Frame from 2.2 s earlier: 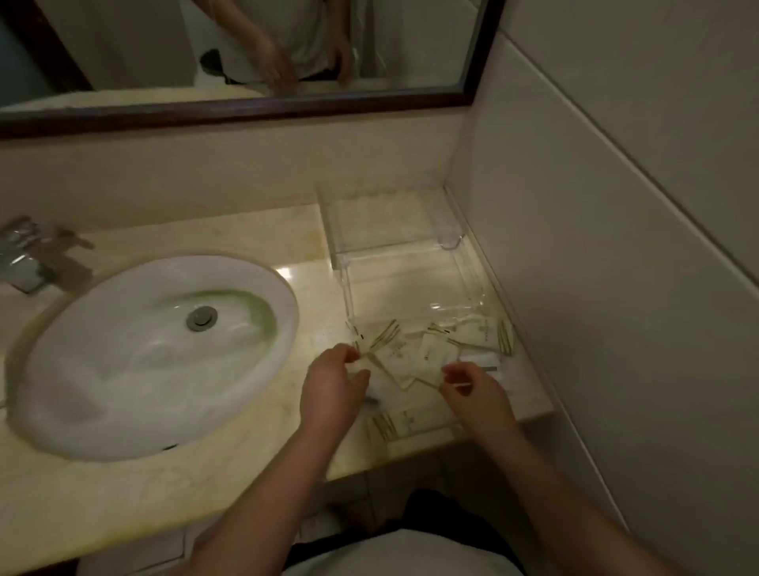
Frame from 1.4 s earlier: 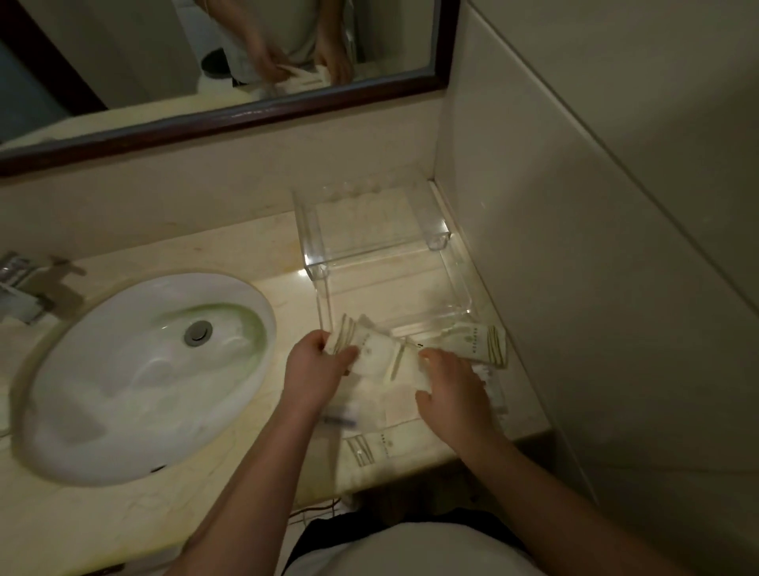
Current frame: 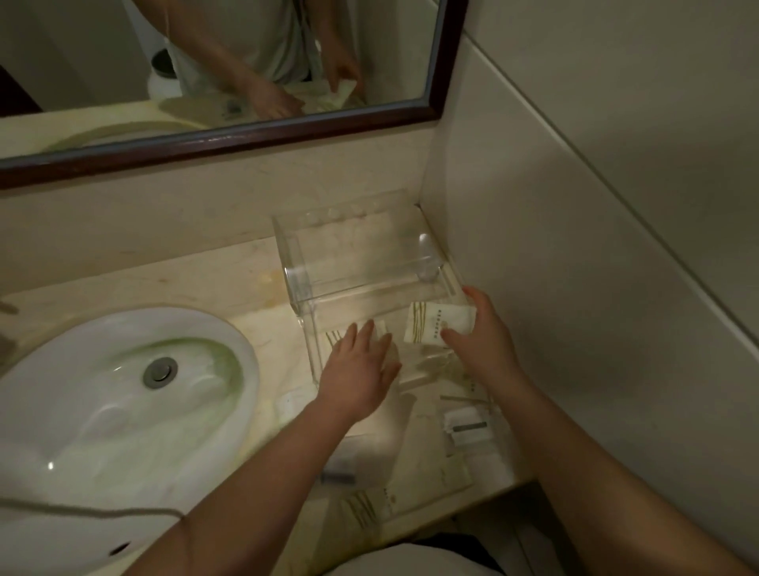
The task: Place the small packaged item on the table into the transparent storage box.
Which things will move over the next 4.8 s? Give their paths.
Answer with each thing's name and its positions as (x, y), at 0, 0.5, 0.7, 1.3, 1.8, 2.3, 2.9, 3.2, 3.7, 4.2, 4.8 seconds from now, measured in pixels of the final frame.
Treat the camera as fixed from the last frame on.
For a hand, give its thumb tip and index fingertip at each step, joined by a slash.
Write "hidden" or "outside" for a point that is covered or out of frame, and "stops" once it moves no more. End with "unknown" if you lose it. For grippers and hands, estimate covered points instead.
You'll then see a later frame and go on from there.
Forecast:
small cream sachet with gold stripes: (439, 323) (406, 334) (399, 336) (405, 334) stops
small cream sachet with gold stripes: (296, 405) (296, 405) (296, 405) (296, 405) (296, 405) (305, 406) (248, 381) (267, 375) (319, 370) (351, 334) (342, 308)
small cream sachet with gold stripes: (465, 386) (465, 386) (465, 386) (465, 386) (453, 386) (416, 401) (364, 365) (411, 353) (408, 331) (417, 320) (430, 322)
left hand: (395, 365)/(386, 335) (393, 369)/(378, 333) (391, 370)/(376, 334) (357, 395)/(369, 388) (280, 460)/(282, 432) (308, 421)/(280, 386) (245, 387)/(240, 376) (272, 377)/(275, 366) (307, 360)/(309, 343) (321, 328)/(326, 323) (357, 347)/(353, 344)
right hand: (445, 330)/(460, 291) (420, 330)/(416, 307) (414, 340)/(397, 320) (462, 387)/(467, 358) (459, 383)/(458, 367) (406, 386)/(405, 379) (380, 348)/(375, 347) (428, 350)/(430, 353) (424, 328)/(422, 328) (432, 321)/(430, 324) (443, 324)/(441, 328)

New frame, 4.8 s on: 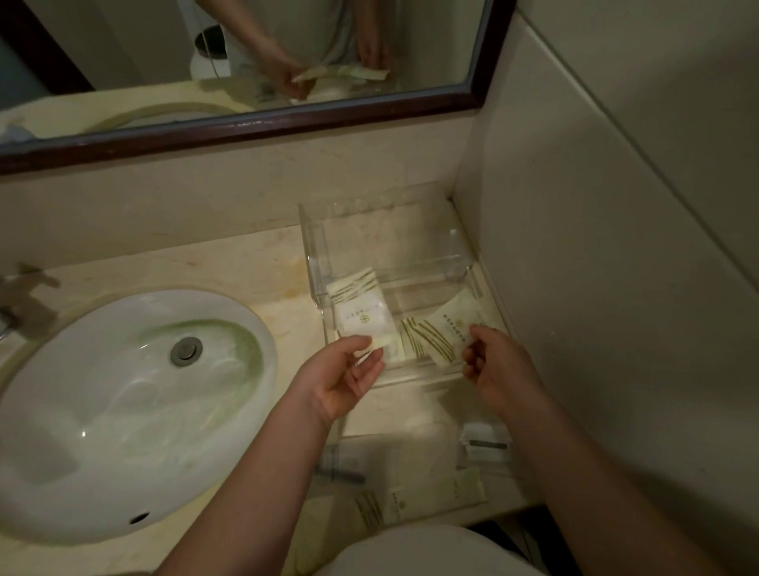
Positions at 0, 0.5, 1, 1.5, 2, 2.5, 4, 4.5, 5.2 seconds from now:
small cream sachet with gold stripes: (453, 327) (452, 319) (476, 296) (431, 294) (418, 295) (414, 296) (420, 292) stops
clear packet with dark razor: (344, 467) (344, 467) (344, 467) (344, 467) (344, 467) (344, 467) (323, 379) (360, 354) (395, 314)
small white packet with dark stripe: (485, 444) (485, 444) (485, 444) (485, 444) (485, 444) (485, 444) (467, 359) (460, 319) (460, 302)
left hand: (375, 348)/(371, 344) (404, 318)/(407, 318) (372, 304)/(389, 318) (392, 335)/(401, 315) (403, 336)/(386, 303) (396, 334)/(385, 302) (337, 381)/(336, 372) (355, 349)/(360, 355) (382, 314)/(383, 313)
right hand: (467, 330)/(465, 334) (469, 324)/(466, 325) (491, 305)/(488, 308) (449, 304)/(442, 308) (436, 306)/(436, 278) (422, 315)/(412, 292) (468, 350)/(470, 371) (459, 333)/(457, 332) (473, 289)/(474, 304)

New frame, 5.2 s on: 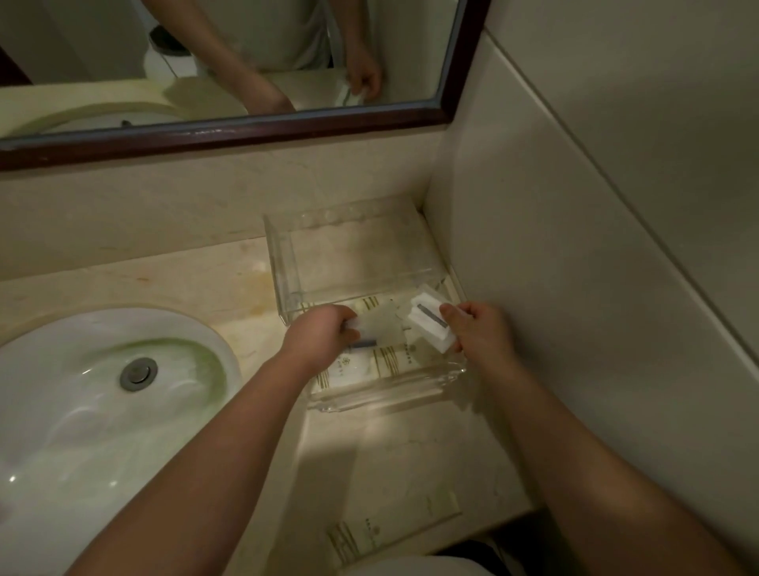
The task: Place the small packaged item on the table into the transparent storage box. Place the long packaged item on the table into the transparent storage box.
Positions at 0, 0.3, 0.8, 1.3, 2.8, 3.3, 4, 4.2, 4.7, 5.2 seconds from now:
clear packet with dark razor: (368, 331) (371, 328) (359, 329) (356, 317) (340, 315) stops
small white packet with dark stripe: (433, 318) (434, 317) (432, 321) (433, 314) (398, 311) stops
long cream packet with gold stripes: (394, 523) (394, 523) (394, 523) (394, 523) (394, 523) (394, 523) outside outside outside outside
left hand: (354, 332)/(355, 331) (357, 326)/(357, 315) (322, 359)/(325, 334) (326, 343)/(325, 306) (376, 364)/(368, 321) (328, 435)/(344, 414) outside outside outside outside
right hand: (446, 305)/(446, 320) (454, 318)/(444, 313) (453, 320)/(454, 307) (454, 314)/(454, 303) (402, 334)/(400, 300) (363, 539)/(361, 486) outside outside outside outside

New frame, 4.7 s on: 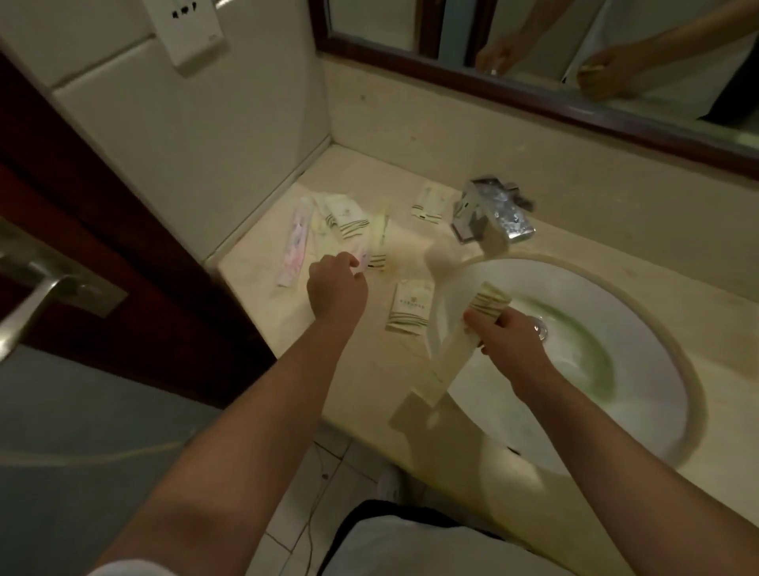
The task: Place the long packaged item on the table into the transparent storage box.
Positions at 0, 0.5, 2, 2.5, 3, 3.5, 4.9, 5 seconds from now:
long cream packet with gold stripes: (460, 346) (450, 313) (494, 336) (576, 369) outside outside outside outside
long cream packet with gold stripes: (378, 241) (378, 241) (402, 146) (533, 217) outside outside hidden hidden
left hand: (354, 272)/(352, 265) (381, 245)/(367, 234) (373, 182)/(374, 155) (501, 262)/(511, 256) outside outside outside outside
right hand: (468, 313)/(466, 311) (465, 279)/(460, 278) (528, 311)/(518, 315) (621, 354)/(613, 356) outside outside outside outside

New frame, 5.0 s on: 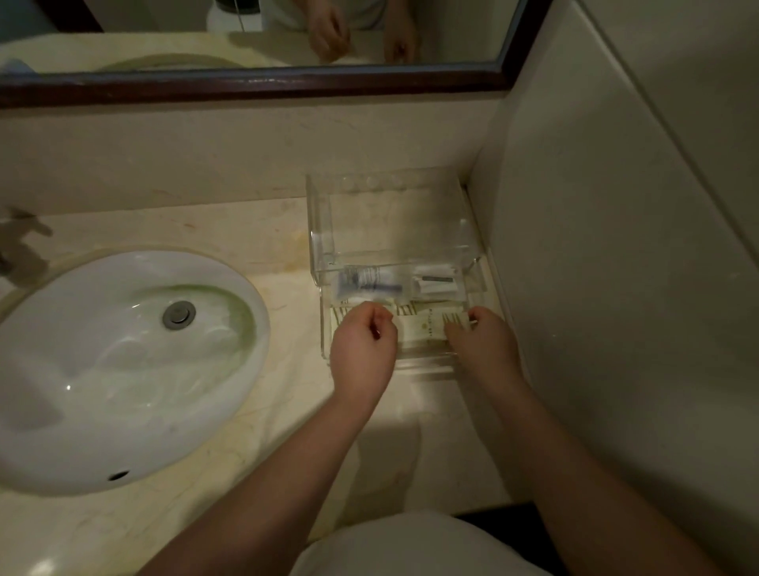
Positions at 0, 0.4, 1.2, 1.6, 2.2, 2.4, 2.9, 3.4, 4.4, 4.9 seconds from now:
long cream packet with gold stripes: (421, 327) (414, 331) (379, 336) (379, 336) (379, 336) (379, 336) (379, 336) (379, 336) (379, 336) hidden
long cream packet with gold stripes: outside outside outside outside outside outside outside outside (320, 396) (409, 328)
pink wrapped toothbrush: outside outside outside outside outside outside outside outside (400, 472) (483, 378)
left hand: (381, 319)/(391, 324) (391, 351)/(393, 337) (340, 347)/(344, 315) (29, 383)/(27, 350) outside outside outside outside (327, 405)/(324, 398) (414, 333)/(410, 332)
right hand: (449, 323)/(454, 322) (437, 336)/(437, 310) (379, 334)/(381, 310) (122, 369)/(121, 339) outside outside outside outside (395, 439)/(383, 450) (487, 366)/(468, 356)

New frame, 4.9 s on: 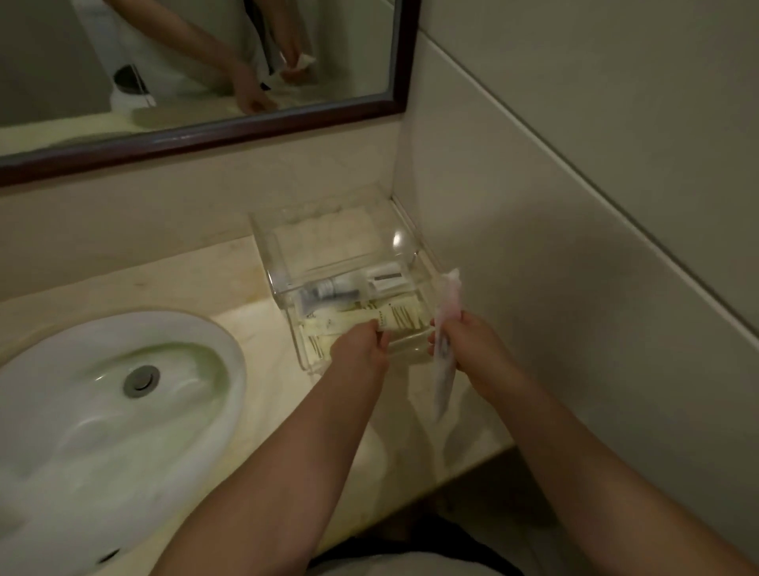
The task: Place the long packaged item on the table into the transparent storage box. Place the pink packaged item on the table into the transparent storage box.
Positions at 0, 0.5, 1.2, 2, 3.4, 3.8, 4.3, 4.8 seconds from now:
pink wrapped toothbrush: (446, 342) (416, 283) (342, 303) (357, 308) hidden hidden hidden (165, 411)
left hand: (379, 324)/(376, 322) (381, 331)/(380, 326) (356, 344)/(361, 337) (358, 344)/(329, 317) outside outside outside outside
right hand: (445, 329)/(428, 325) (414, 280)/(398, 276) (354, 302)/(345, 301) (393, 306)/(393, 298) outside outside outside outside

